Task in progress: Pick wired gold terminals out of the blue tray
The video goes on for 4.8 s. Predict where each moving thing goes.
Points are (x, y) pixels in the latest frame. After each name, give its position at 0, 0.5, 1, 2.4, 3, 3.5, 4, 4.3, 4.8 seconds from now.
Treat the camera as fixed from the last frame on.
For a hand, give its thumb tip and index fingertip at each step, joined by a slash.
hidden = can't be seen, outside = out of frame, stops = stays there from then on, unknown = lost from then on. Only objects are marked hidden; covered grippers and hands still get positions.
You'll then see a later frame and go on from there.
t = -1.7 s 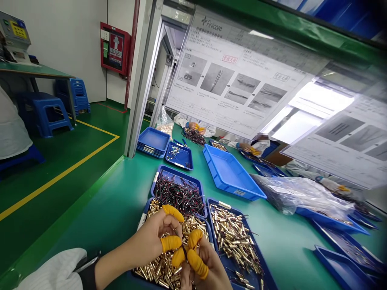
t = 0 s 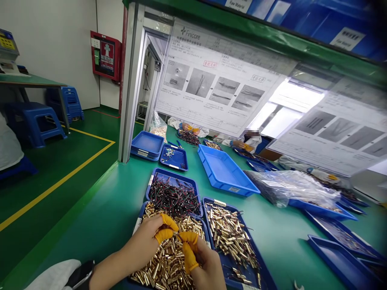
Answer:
left hand: (169, 231)/(178, 232) (168, 232)/(177, 236) (169, 230)/(176, 235) (170, 233)/(176, 240) (167, 234)/(175, 237) (166, 235)/(176, 237) (168, 234)/(176, 236) (165, 233)/(173, 237) (164, 234)/(170, 240)
right hand: (181, 249)/(178, 250) (185, 244)/(180, 243) (183, 245)/(179, 244) unknown

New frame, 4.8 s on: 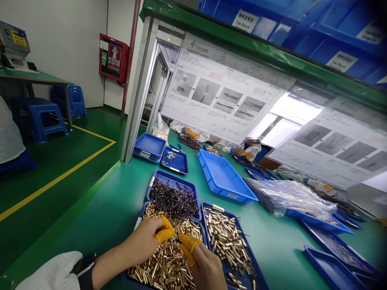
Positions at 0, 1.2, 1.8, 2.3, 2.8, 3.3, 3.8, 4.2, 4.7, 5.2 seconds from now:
black and red wire piece: hidden hidden hidden (165, 218) (176, 243) (175, 247) (175, 244) (183, 242) (188, 238) (178, 241)
left hand: (164, 234)/(169, 240) (178, 258)/(166, 265) (138, 217)/(149, 215) (154, 224)/(165, 223) (174, 241)/(175, 244) (171, 244)/(172, 248) (173, 245)/(170, 251) (164, 237)/(168, 241) (144, 242)/(162, 246) (168, 232)/(174, 232)

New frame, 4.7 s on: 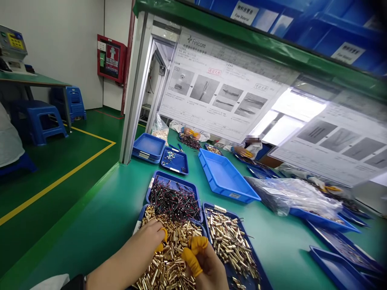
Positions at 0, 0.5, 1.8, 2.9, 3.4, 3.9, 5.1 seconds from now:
black and red wire piece: (189, 242) (179, 246) (178, 257) hidden hidden hidden hidden
gold metal tube: hidden (171, 239) (174, 257) (174, 266) hidden hidden hidden
black and red wire piece: hidden hidden hidden hidden hidden (172, 232) (184, 249)
left hand: (143, 247)/(162, 251) (168, 236)/(175, 236) (166, 253)/(176, 259) (163, 262)/(169, 269) (152, 228)/(165, 222) (166, 234)/(169, 232) (144, 258)/(163, 267)
right hand: (185, 248)/(187, 247) (178, 254)/(176, 258) (179, 254)/(181, 258) unknown

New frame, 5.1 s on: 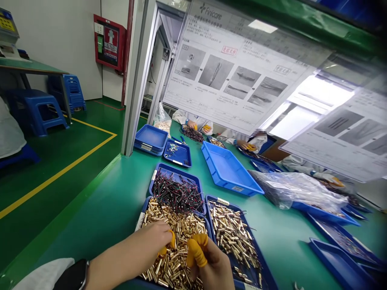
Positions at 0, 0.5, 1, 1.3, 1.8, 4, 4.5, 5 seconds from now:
gold metal tube: hidden (177, 231) (179, 236) (179, 235) (180, 248) hidden hidden hidden
left hand: (148, 248)/(167, 257) (165, 230)/(180, 233) (176, 233)/(183, 234) (175, 232)/(182, 232) (178, 246)/(185, 248) (147, 216)/(165, 223) (150, 223)/(166, 229) (174, 232)/(179, 233)
right hand: (188, 239)/(189, 257) (185, 245)/(184, 244) (184, 246)/(179, 238) (184, 247)/(179, 244) (186, 244)/(187, 254) unknown

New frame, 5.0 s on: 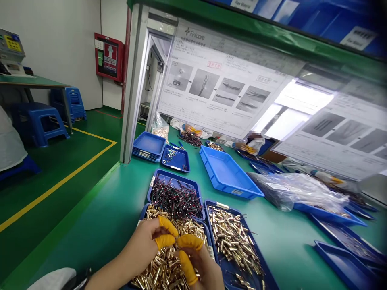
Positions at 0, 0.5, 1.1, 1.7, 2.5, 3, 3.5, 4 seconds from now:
black and red wire piece: (177, 240) (179, 248) (182, 254) (181, 260) (191, 251) (187, 254) (180, 251) (179, 253)
left hand: (172, 239)/(176, 240) (181, 250)/(182, 246) (186, 260)/(178, 242) (181, 256)/(178, 261) (156, 257)/(164, 283) (170, 249)/(173, 260) (175, 244)/(173, 252) (175, 243)/(172, 257)
right hand: (181, 253)/(179, 245) (180, 253)/(178, 261) (185, 260)/(177, 248) (178, 259)/(171, 254) (189, 245)/(188, 257) (184, 250)/(189, 263) (178, 260)/(177, 253) (179, 255)/(179, 265)

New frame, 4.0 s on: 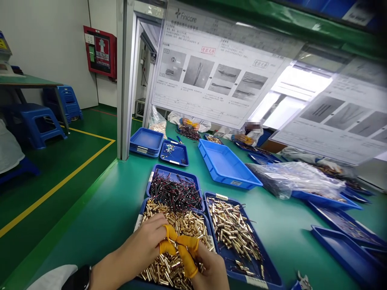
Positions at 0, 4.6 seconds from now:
left hand: (174, 235)/(172, 248) (163, 234)/(172, 237)
right hand: (179, 246)/(179, 256) (182, 243)/(175, 238)

